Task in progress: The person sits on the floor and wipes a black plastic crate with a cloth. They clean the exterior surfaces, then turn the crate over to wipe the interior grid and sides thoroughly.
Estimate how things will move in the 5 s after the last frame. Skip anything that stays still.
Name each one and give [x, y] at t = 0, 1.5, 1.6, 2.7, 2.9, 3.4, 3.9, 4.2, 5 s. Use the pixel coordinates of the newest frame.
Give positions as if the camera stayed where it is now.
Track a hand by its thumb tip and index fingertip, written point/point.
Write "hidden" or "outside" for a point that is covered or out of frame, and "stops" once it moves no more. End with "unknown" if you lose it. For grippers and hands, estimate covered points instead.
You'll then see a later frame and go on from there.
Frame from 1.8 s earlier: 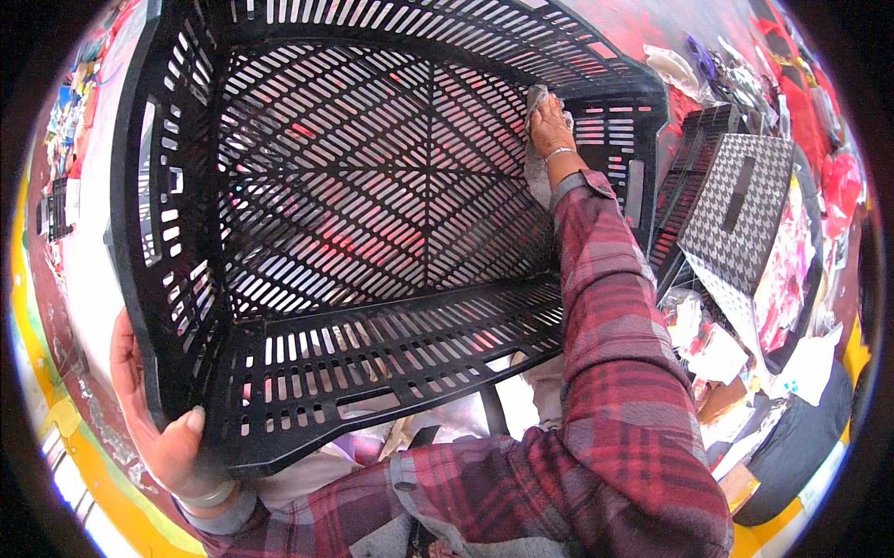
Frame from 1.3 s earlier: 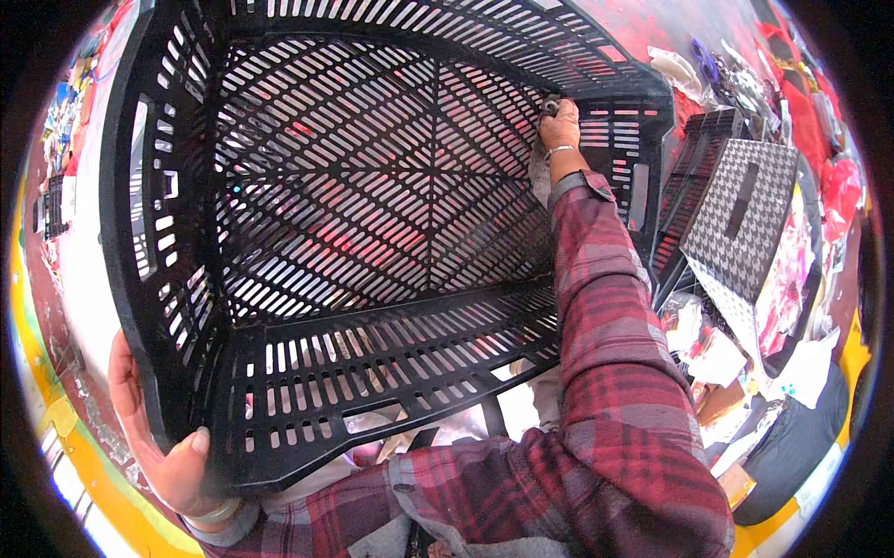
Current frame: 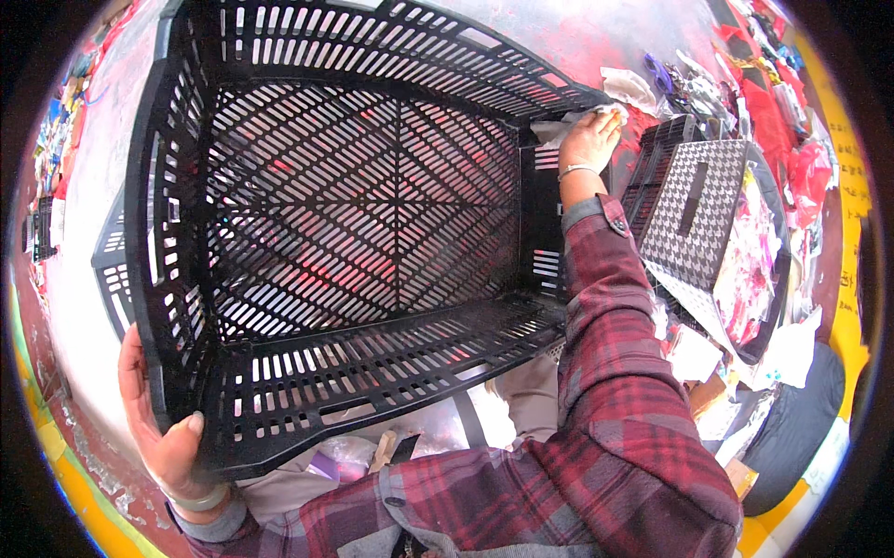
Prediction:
black slotted plastic crate: [370, 212] [362, 209] [365, 205] [397, 233] [400, 226] [403, 233] [389, 223] [388, 245] [417, 284]
gray cleaning cloth: [576, 124] [575, 97] [580, 95] [650, 152] [604, 179] [582, 192] [578, 270] [595, 284] [541, 324]
left hand: [191, 421]/[145, 320] [190, 420]/[151, 308] [189, 420]/[150, 308] [189, 419]/[151, 305] [187, 420]/[147, 306] [187, 422]/[146, 301] [181, 392]/[146, 283] [184, 379]/[145, 278] [179, 396]/[146, 284]
right hand: [580, 125]/[596, 111] [594, 96]/[592, 76] [589, 98]/[588, 73] [710, 152]/[709, 138] [654, 178]/[653, 156] [600, 176]/[609, 170] [602, 261]/[606, 255] [617, 296]/[616, 286] [562, 341]/[566, 321]

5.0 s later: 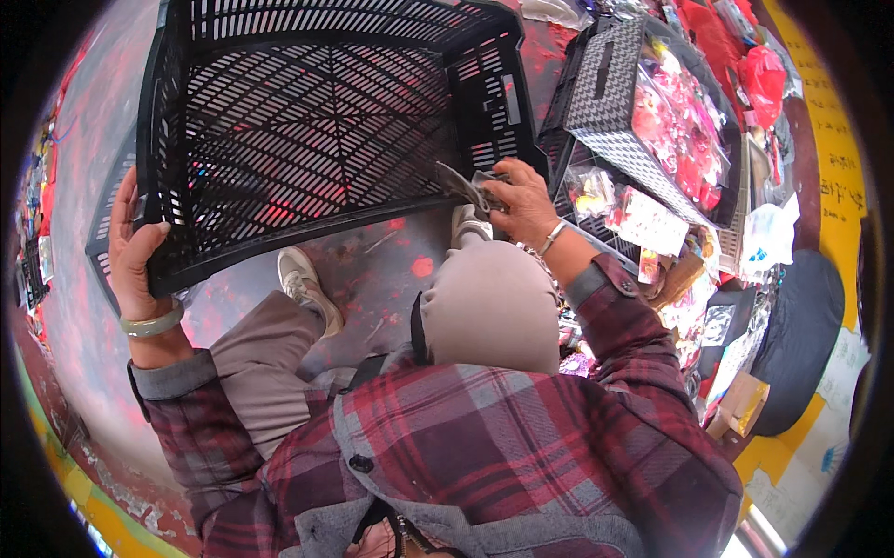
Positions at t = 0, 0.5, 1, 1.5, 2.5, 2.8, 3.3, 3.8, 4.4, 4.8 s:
black slotted plastic crate: [332, 128] [323, 130] [324, 139] [319, 142] [319, 137] [321, 133] [321, 135] [328, 136] [296, 142] [277, 144]
gray cleaning cloth: [471, 188] [523, 205] [430, 159] [460, 171] [515, 181] [481, 185] [501, 181] [489, 171] [473, 189] [377, 187]
left hand: [157, 224]/[146, 163] [159, 236]/[149, 182] [151, 249]/[130, 199] [156, 256]/[140, 217] [153, 248]/[139, 199] [153, 252]/[135, 200] [149, 258]/[124, 203] [145, 246]/[128, 191] [157, 234]/[138, 186] [159, 230]/[138, 187]
right hand: [496, 203]/[491, 180] [532, 215]/[526, 187] [420, 121]/[406, 114] [453, 180]/[457, 192] [547, 188]/[544, 189] [507, 202]/[495, 203] [517, 170]/[504, 175] [517, 184]/[505, 187] [494, 193]/[488, 196] [378, 198]/[370, 205]

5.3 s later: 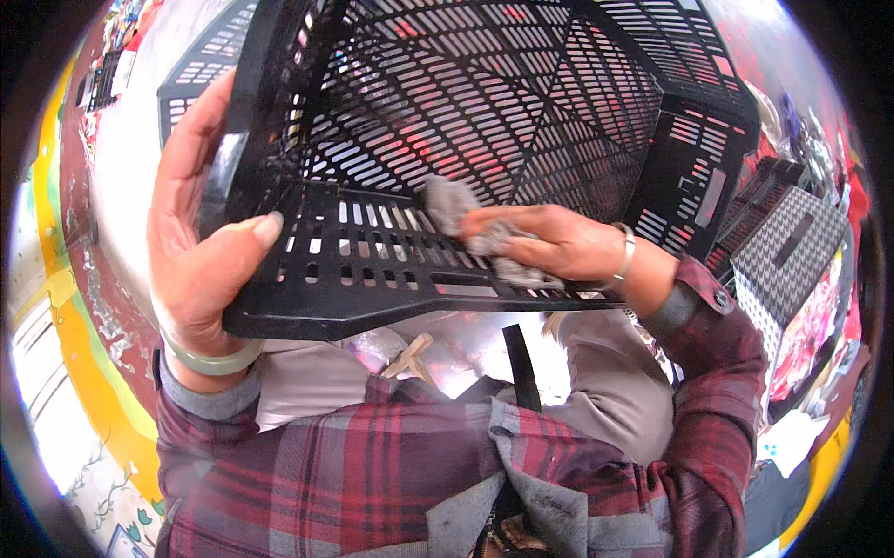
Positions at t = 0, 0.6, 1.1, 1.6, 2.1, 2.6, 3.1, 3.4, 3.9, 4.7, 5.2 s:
black slotted plastic crate: [482, 123] [489, 98] [505, 81] [521, 62] [556, 74] [552, 73] [562, 66] [562, 62] [539, 59] [547, 57] [553, 62]
gray cleaning cloth: [478, 230] [285, 226] [488, 116] [466, 54] [464, 16] [649, 87] [548, 27] [648, 78] [639, 70] [636, 63] [611, 59]
left hand: [257, 220]/[244, 80] [256, 221]/[238, 88] [253, 228]/[239, 94] [260, 233]/[246, 88] [258, 230]/[239, 95] [257, 236]/[226, 106] [269, 225]/[236, 91] [272, 219]/[227, 95] [276, 236]/[220, 129] [279, 230]/[227, 116] [271, 221]/[226, 109]
right hand: [509, 253]/[474, 234] [292, 241]/[267, 211] [510, 143]/[476, 126] [446, 78]/[468, 26] [479, 31]/[476, 9] [643, 90]/[642, 94] [546, 43]/[533, 20] [656, 81]/[653, 80] [629, 64]/[637, 73] [631, 64]/[635, 60] [618, 70]/[609, 50]

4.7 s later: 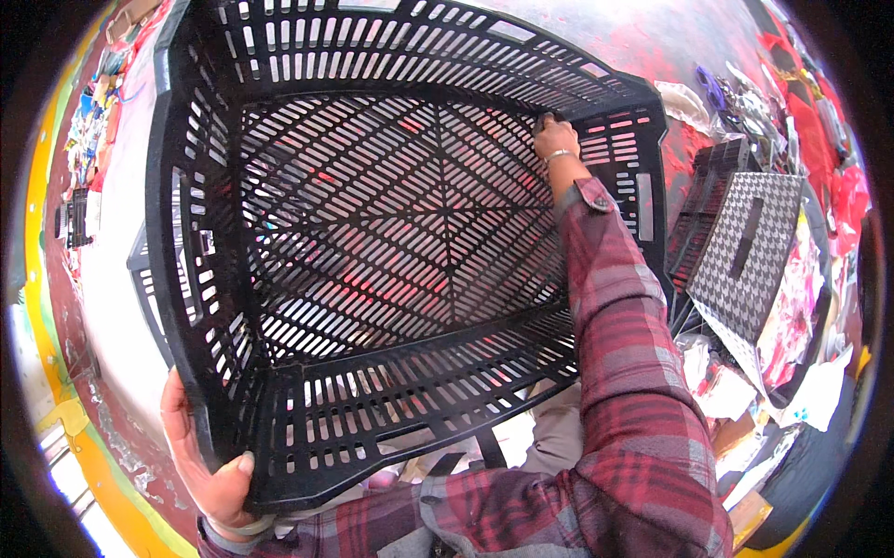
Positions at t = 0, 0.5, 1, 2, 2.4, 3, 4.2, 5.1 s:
black slotted plastic crate: [412, 223] [420, 225] [422, 227] [395, 241] [367, 249] [350, 257] [366, 251] [380, 256]
gray cleaning cloth: [546, 124] [517, 136] [555, 130] [538, 164] [274, 112] [294, 98] [296, 109] [238, 183]
left hand: [246, 457]/[187, 356] [239, 455]/[184, 353] [240, 451]/[179, 350] [243, 453]/[187, 346] [241, 452]/[189, 342] [250, 457]/[201, 338] [248, 459]/[194, 342] [246, 456]/[188, 340]
right hand: [541, 128]/[545, 119] [527, 145]/[513, 127] [551, 140]/[552, 120] [530, 162]/[534, 155] [283, 120]/[288, 89] [284, 125]/[277, 109] [251, 123]/[245, 105] [233, 190]/[224, 149]

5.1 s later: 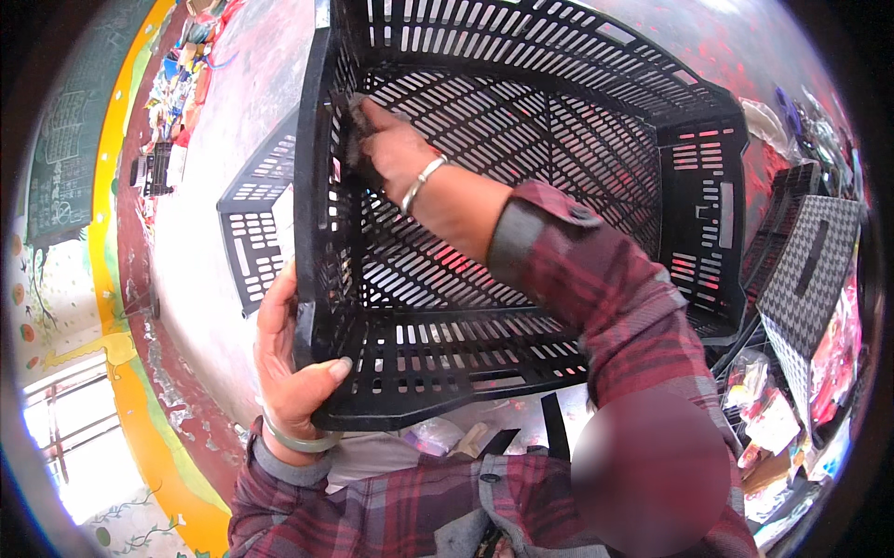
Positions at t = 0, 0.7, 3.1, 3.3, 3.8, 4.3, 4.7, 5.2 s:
black slotted plastic crate: [510, 199] [501, 205] [455, 256] [465, 263] [468, 264] [471, 264] [453, 278] [456, 287]
gray cleaning cloth: [359, 139] [356, 107] [379, 294] [387, 274] [367, 316] [377, 296] [374, 337] [360, 361]
left hand: [341, 366]/[304, 254] [341, 368]/[304, 260] [334, 363]/[300, 251] [330, 362]/[290, 255] [326, 368]/[287, 255] [329, 368]/[295, 257] [322, 360]/[289, 258] [314, 360]/[285, 260]
right hand: [354, 144]/[346, 109] [354, 104]/[347, 69] [389, 292]/[375, 287] [384, 261]/[384, 253] [360, 301]/[350, 285] [362, 280]/[365, 272] [394, 346]/[372, 344] [361, 373]/[336, 365]

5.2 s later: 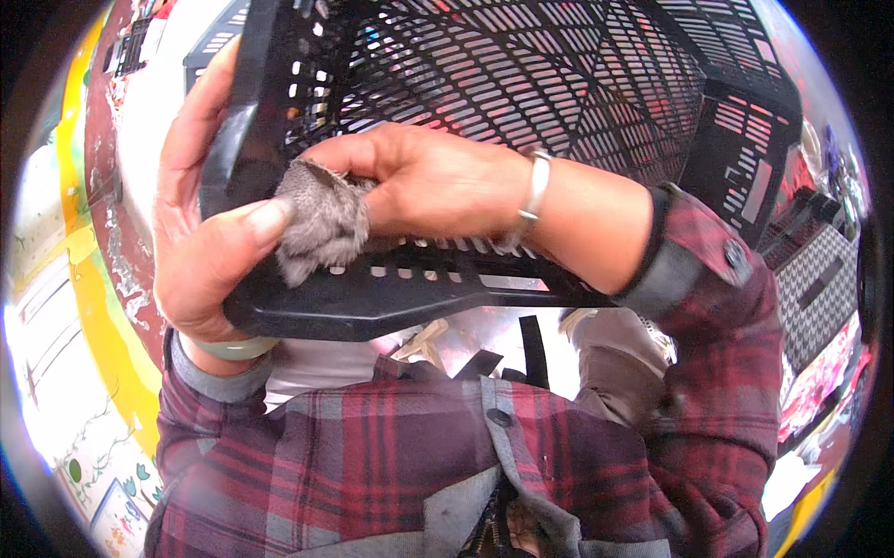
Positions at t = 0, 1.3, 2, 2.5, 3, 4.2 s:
black slotted plastic crate: [510, 119] [575, 74] [621, 59] [602, 39] [629, 57] [578, 36]
gray cleaning cloth: [321, 219] [361, 105] [692, 82] [666, 49] [519, 3] [652, 105]
left hand: [239, 195]/[241, 54] [268, 207]/[254, 55] [265, 208]/[253, 55] [268, 212]/[254, 57] [266, 202]/[256, 52] [273, 113]/[295, 36]
right hand: [320, 235]/[286, 223] [415, 149]/[381, 118] [678, 85]/[681, 77] [667, 54]/[667, 55] [540, 17]/outside [687, 86]/[664, 66]

